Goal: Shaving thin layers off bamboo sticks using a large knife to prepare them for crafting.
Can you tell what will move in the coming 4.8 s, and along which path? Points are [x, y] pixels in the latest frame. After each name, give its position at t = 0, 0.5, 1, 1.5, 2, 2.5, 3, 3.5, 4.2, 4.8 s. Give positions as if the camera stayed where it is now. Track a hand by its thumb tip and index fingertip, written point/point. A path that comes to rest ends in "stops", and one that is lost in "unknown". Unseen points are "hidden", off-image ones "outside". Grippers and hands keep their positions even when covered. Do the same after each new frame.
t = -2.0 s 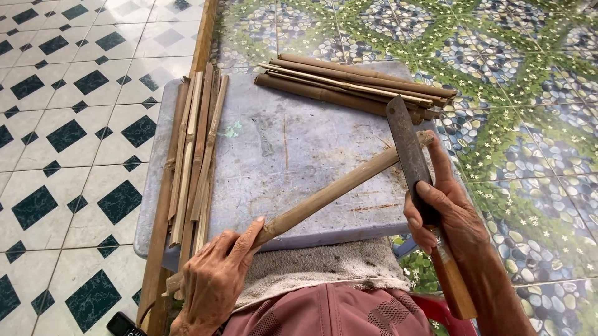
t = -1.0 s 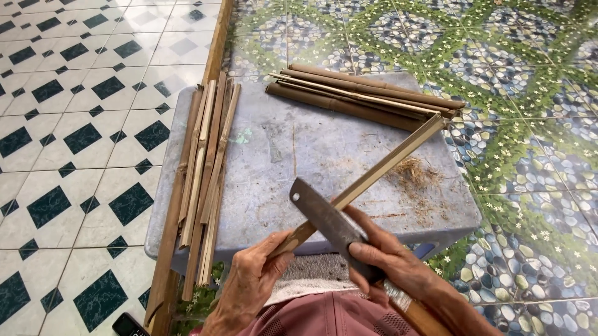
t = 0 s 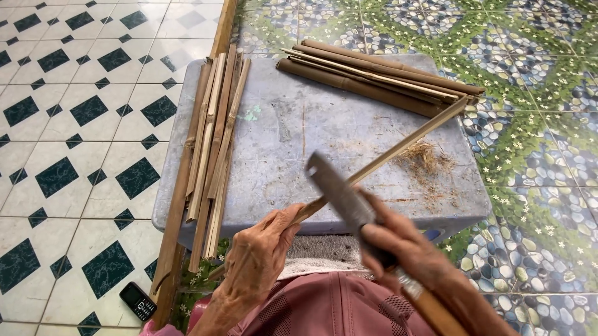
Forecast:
large knife with wooden handle: [383, 247] [375, 251] [385, 240] [396, 227] [380, 254] [423, 214] [433, 217] [451, 197] [428, 204] [366, 243]
split bamboo strip: [335, 191] [338, 193] [332, 195] [315, 206] [303, 206] [291, 219] [272, 214] [284, 208] [289, 208] [304, 201]
left hand: [296, 227]/[296, 200] [299, 229]/[299, 205] [294, 235]/[294, 208] [275, 248]/[274, 219] [267, 234]/[273, 209] [255, 241]/[261, 223] [251, 242]/[250, 216] [247, 229]/[257, 209] [272, 234]/[270, 208] [276, 235]/[281, 214]
right hand: [369, 226]/[358, 184] [359, 231]/[347, 191] [369, 223]/[354, 187] [389, 209]/[375, 175] [359, 229]/[353, 226] [410, 198]/[402, 168] [416, 196]/[407, 169] [441, 173]/[430, 144] [412, 179]/[404, 161] [356, 219]/[351, 222]

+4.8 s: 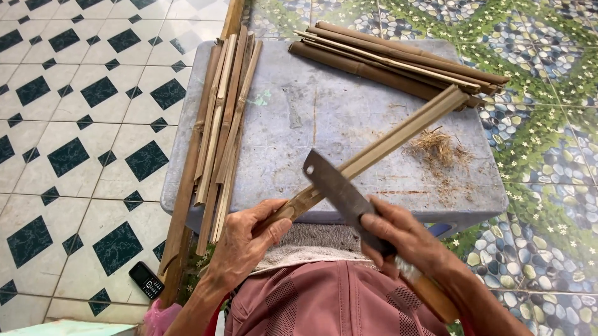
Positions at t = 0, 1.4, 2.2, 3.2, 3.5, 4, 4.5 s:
large knife with wooden handle: [378, 237] [448, 107] [443, 122] [444, 178] [390, 222] [454, 176] [392, 223]
split bamboo strip: [316, 191] [312, 137] [311, 157] [307, 196] [323, 185] [303, 199] [316, 190]
left hand: [286, 224]/[291, 203] [290, 164]/[295, 142] [289, 188]/[292, 158] [285, 239]/[292, 194] [295, 228]/[298, 185] [278, 241]/[282, 196] [286, 227]/[300, 196]
right hand: [369, 212]/[363, 214] [440, 89]/[425, 89] [440, 102]/[430, 92] [429, 156]/[414, 139] [385, 193]/[373, 159] [444, 149]/[433, 124] [377, 203]/[367, 199]

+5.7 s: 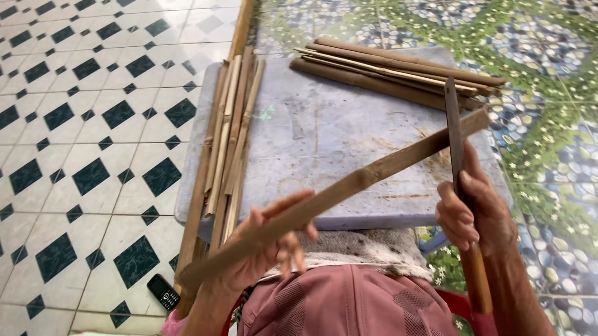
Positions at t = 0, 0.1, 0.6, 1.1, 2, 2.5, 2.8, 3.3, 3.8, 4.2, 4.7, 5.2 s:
large knife with wooden handle: [464, 194] [475, 182] [401, 236] [405, 238] [461, 182] [448, 194] [443, 188] [447, 204] [431, 223] [465, 197] [431, 236] [482, 199]
split bamboo strip: [341, 190] [370, 193] [351, 198] [352, 196] [350, 196] [335, 200] [339, 202] [325, 187] [332, 196] [323, 213] [321, 188] [318, 213]
left hand: [258, 214]/[313, 198] [274, 244]/[322, 224] [312, 253]/[321, 215] [307, 255]/[315, 219] [293, 260]/[301, 227] [291, 257]/[290, 224] [298, 272]/[302, 239] [290, 248]/[291, 224] [292, 247]/[296, 225] [278, 261]/[285, 241] [276, 241]/[275, 216] [267, 256]/[266, 230]
right hand: [463, 179]/[463, 141] [471, 173]/[476, 129] [382, 216]/[373, 186] [398, 207]/[383, 177] [453, 157]/[442, 124] [438, 175]/[437, 127] [440, 161]/[446, 110] [434, 181]/[436, 130] [413, 203]/[401, 156] [466, 163]/[458, 120] [423, 212]/[414, 166] [478, 173]/[480, 127]

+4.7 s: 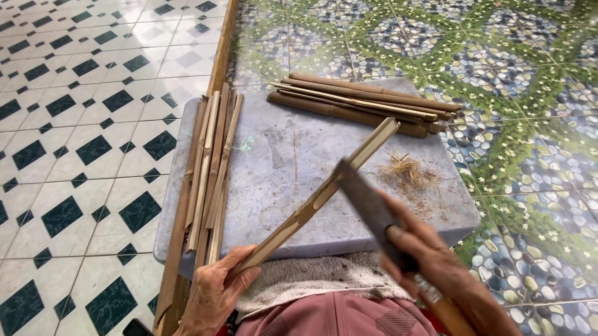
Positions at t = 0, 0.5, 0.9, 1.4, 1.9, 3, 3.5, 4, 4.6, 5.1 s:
large knife with wooden handle: [405, 257] [446, 218] [428, 230] [394, 228] [396, 225] [396, 219] [396, 225] [348, 234] [360, 243] [368, 244]
split bamboo strip: [301, 217] [299, 242] [299, 187] [317, 118] [356, 92] [354, 98] stops
long wide split bamboo strip: [183, 198] [183, 198] [183, 198] [183, 198] [183, 198] [183, 198] [183, 198] [190, 188] [190, 214] [175, 182]
left hand: [259, 274]/[257, 247] [250, 290]/[249, 263] [260, 231]/[262, 210] [282, 145]/[284, 133] [305, 101]/[313, 90] [261, 144]/[264, 129] [213, 193]/[204, 175] [204, 198]/[199, 178] [196, 191]/[178, 180] [168, 186]/[163, 182]
right hand: [396, 233]/[384, 191] [439, 194]/[437, 153] [426, 200]/[428, 171] [391, 205]/[395, 179] [391, 203]/[394, 182] [393, 210]/[398, 187] [392, 208]/[400, 184] [337, 238]/[328, 202] [352, 242]/[342, 212] [355, 229]/[346, 197]

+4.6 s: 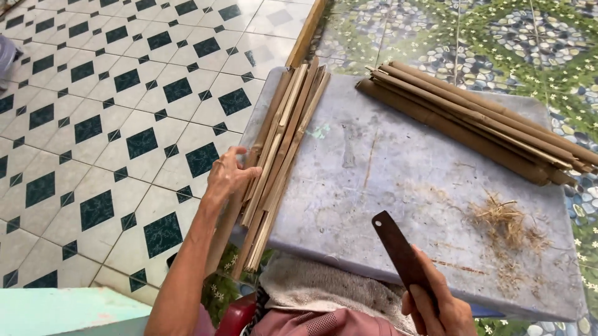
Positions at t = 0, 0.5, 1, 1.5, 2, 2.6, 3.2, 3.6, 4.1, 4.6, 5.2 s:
large knife with wooden handle: [425, 294] [439, 304] [470, 322] [448, 321] [460, 308] [444, 319] [455, 320] [491, 328] [505, 320] outside [474, 322]
long wide split bamboo strip: [245, 177] [241, 147] [342, 213] [367, 226] [354, 234] [352, 239] [346, 240] [340, 228] [341, 231] [328, 240] [314, 264]
left hand: [260, 168]/[246, 150] [239, 165]/[235, 158] [317, 239]/[322, 217] [349, 263]/[346, 231] [353, 269]/[346, 236] [349, 272]/[348, 240] [339, 264]/[343, 242] [332, 257]/[332, 234] [330, 244]/[343, 239] [328, 279]/[323, 257] [314, 294]/[310, 263]
right hand: [416, 289]/[413, 249] [428, 280]/[427, 237] [470, 306]/[478, 239] [446, 297]/[458, 236] [457, 287]/[461, 234] [439, 296]/[442, 241] [455, 296]/[452, 243] [498, 311]/[523, 244] [511, 290]/[535, 228] [477, 314]/[483, 243] [460, 301]/[459, 246]

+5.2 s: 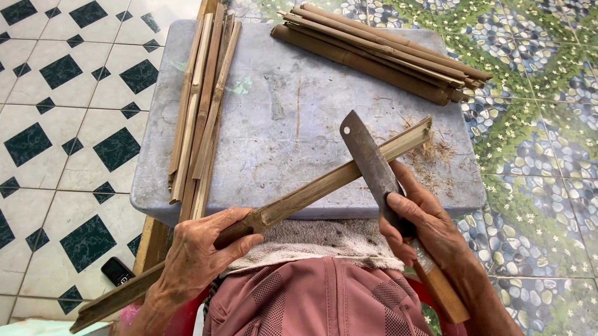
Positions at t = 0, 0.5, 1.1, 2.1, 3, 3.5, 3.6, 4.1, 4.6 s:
large knife with wooden handle: [402, 218] [404, 209] [401, 208] [411, 182] [356, 234] [379, 199] [390, 195] [355, 234] [357, 244]
long wide split bamboo strip: [262, 219] [257, 221] [256, 217] [260, 226] [277, 192] [285, 183] [293, 180] [301, 194] [305, 194]
left hand: [260, 239]/[251, 211] [255, 241]/[246, 215] [255, 239]/[248, 212] [257, 248]/[247, 221] [280, 200]/[273, 187] [273, 193]/[278, 183] [271, 198]/[277, 186] [270, 233]/[279, 229] [272, 237]/[276, 238]
right hand: [388, 203]/[382, 160] [392, 195]/[387, 153] [393, 189]/[383, 153] [400, 158]/[393, 134] [342, 215]/[319, 199] [375, 177]/[361, 141] [384, 173]/[374, 134] [339, 211]/[332, 202] [337, 223]/[330, 227]

